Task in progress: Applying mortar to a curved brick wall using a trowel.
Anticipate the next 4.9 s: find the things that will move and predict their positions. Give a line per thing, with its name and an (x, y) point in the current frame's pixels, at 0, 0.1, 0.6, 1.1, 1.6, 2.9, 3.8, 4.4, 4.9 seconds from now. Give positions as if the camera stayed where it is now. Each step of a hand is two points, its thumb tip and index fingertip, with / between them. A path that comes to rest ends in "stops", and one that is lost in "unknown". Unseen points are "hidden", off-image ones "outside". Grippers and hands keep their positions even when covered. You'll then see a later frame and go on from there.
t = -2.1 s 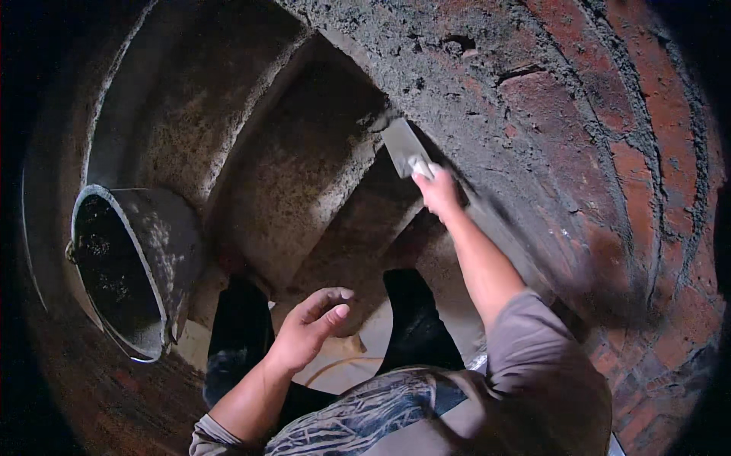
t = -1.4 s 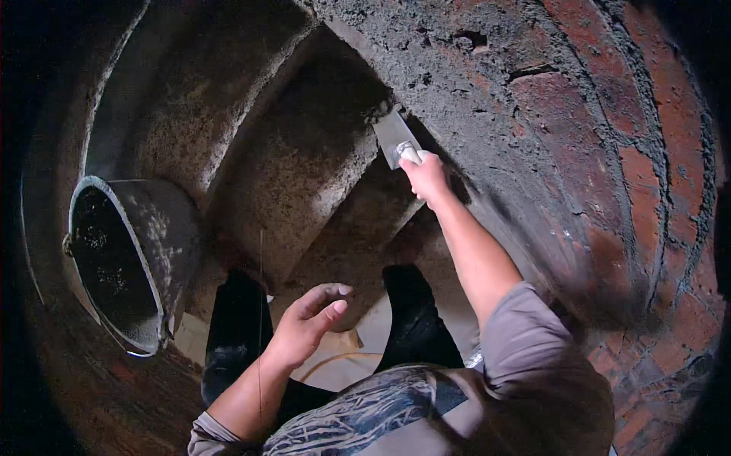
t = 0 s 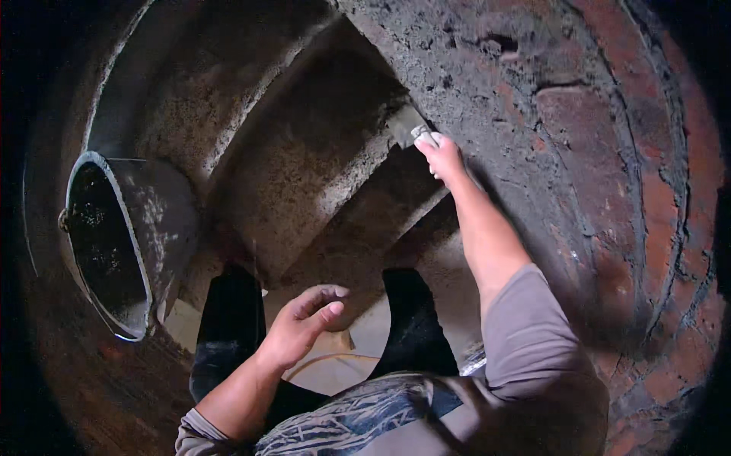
steel trowel with pale handle: (412, 129) (412, 133) (382, 98) (377, 104) (312, 90) (404, 141) (387, 155) (369, 116) (336, 78)
left hand: (340, 308)/(346, 297) (339, 308)/(344, 297) (329, 315)/(334, 302) (322, 316)/(326, 305) (335, 310)/(339, 297) (324, 319)/(331, 308) (319, 322)/(325, 313) (315, 325)/(322, 315) (298, 329)/(306, 318)
right hand: (422, 148)/(425, 143) (418, 152)/(423, 146) (384, 112)/(393, 109) (378, 113)/(384, 109) (349, 150)/(352, 124) (419, 158)/(431, 155) (399, 173)/(413, 177) (366, 132)/(378, 130) (339, 89)/(341, 84)

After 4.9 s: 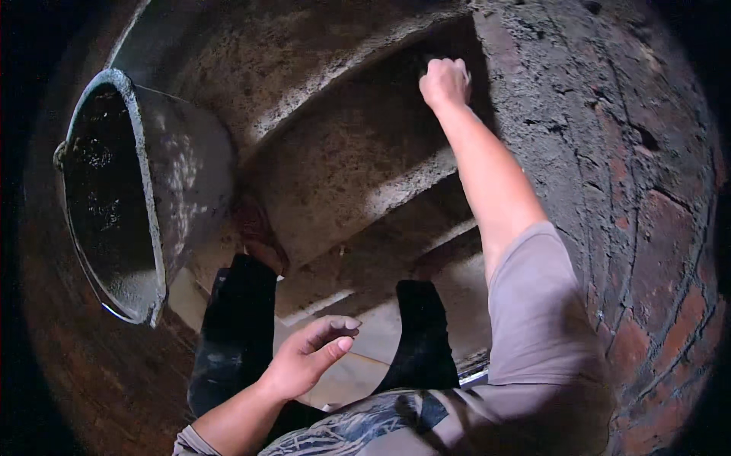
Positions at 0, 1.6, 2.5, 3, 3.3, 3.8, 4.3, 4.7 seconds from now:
steel trowel with pale handle: (432, 66) (483, 107) (467, 127) (437, 171) (428, 166) (435, 169) (400, 146) (380, 103)
right hand: (433, 79)/(434, 74) (482, 140)/(487, 129) (450, 154)/(458, 146) (402, 196)/(406, 196) (381, 181)/(384, 182) (389, 190)/(396, 190) (364, 162)/(372, 158) (359, 114)/(358, 111)

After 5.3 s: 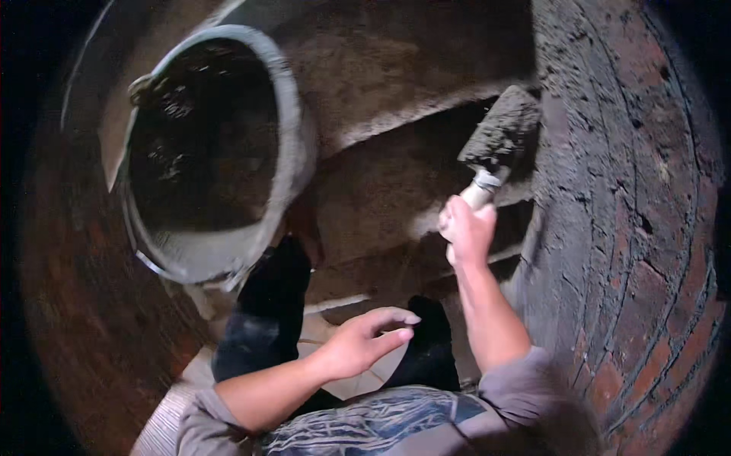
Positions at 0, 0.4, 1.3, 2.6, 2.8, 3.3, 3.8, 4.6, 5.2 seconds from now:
steel trowel with pale handle: (497, 146) (239, 126) (443, 187) (435, 182) (498, 182) (422, 204) (402, 219) (418, 167) (413, 170)
left hand: (401, 332)/(406, 321) (417, 335)/(423, 324) (393, 333)/(399, 325) (393, 340)/(399, 329) (394, 341)/(400, 331) (393, 339)/(399, 329) (387, 337)/(394, 326) (370, 323)/(377, 311) (366, 320)/(373, 310)
right hand: (451, 202)/(457, 203) (339, 218)/(334, 186) (457, 194)/(462, 193) (433, 201)/(441, 192) (476, 221)/(486, 215) (406, 221)/(414, 216) (434, 236)/(433, 230) (432, 177)/(445, 173) (423, 180)/(442, 175)

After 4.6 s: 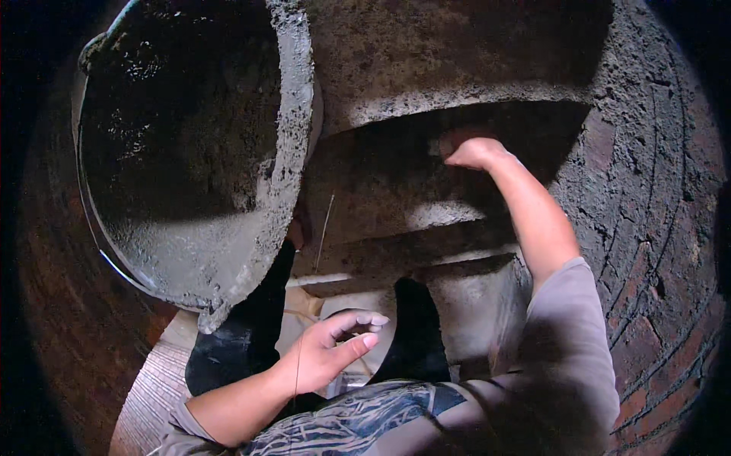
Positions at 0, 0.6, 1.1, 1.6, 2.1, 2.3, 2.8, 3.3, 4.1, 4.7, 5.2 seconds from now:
steel trowel with pale handle: (436, 147) (430, 149) (450, 151) (456, 125) (453, 136) (467, 147) (595, 17) (572, 131) (398, 150) (443, 151) (480, 154)
right hand: (451, 162)/(464, 159) (440, 164)/(461, 160) (451, 168)/(471, 171) (461, 139)/(470, 131) (464, 144)/(471, 135) (482, 159)/(490, 152) (678, 236)/(697, 201) (553, 221)/(563, 198) (393, 170)/(387, 158) (387, 168)/(385, 162) (439, 184)/(447, 177)

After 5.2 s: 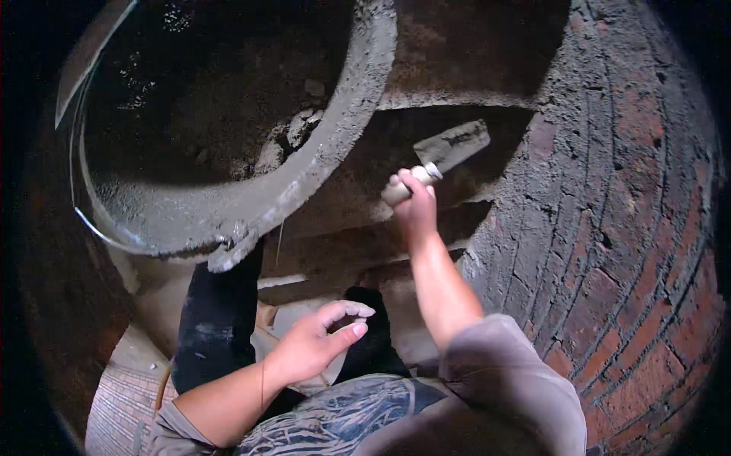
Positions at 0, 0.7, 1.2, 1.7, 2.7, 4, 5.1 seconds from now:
steel trowel with pale handle: (443, 154) (486, 151) (395, 146) (402, 178) (444, 169) (460, 209) (417, 111)
left hand: (360, 332)/(366, 316) (387, 318)/(389, 305) (378, 323)/(380, 312) unknown
right hand: (406, 178)/(413, 173) (443, 202)/(456, 192) (383, 153)/(394, 148) (382, 203)/(382, 203) (428, 239)/(434, 218) (465, 253)/(472, 242) (450, 166)/(451, 167)

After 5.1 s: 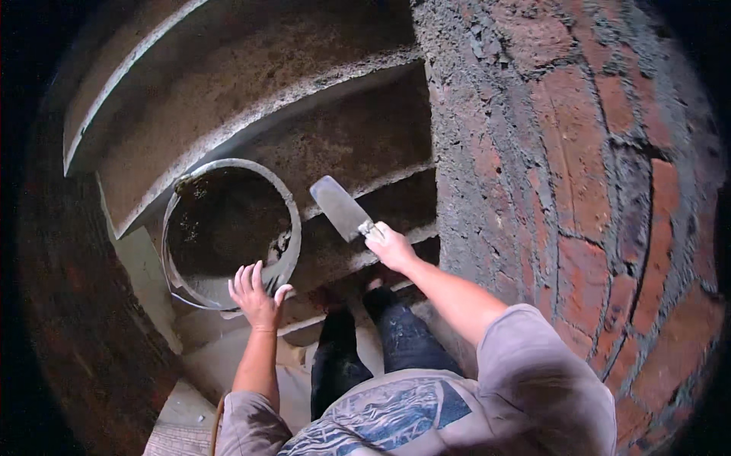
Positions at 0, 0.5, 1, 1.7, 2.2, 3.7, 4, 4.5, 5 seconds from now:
steel trowel with pale handle: (345, 213) (400, 174) (416, 156) (409, 177) (421, 179) (468, 183) (452, 133) (430, 12) outside
grey mortar bucket with wire handle: (232, 234) (232, 234) (232, 234) (232, 234) (232, 234) (198, 233) hidden hidden outside
left hand: (290, 284)/(259, 263) (286, 295)/(254, 274) (286, 296)/(254, 276) (285, 295)/(255, 275) (287, 293)/(256, 273) (114, 223)/(125, 237) unknown
right hand: (371, 242)/(375, 240) (406, 186)/(408, 185) (403, 167)/(407, 170) (417, 200)/(413, 206) (424, 198)/(431, 201) (481, 244)/(497, 232) (479, 190)/(490, 182) (454, 63)/(463, 60) outside

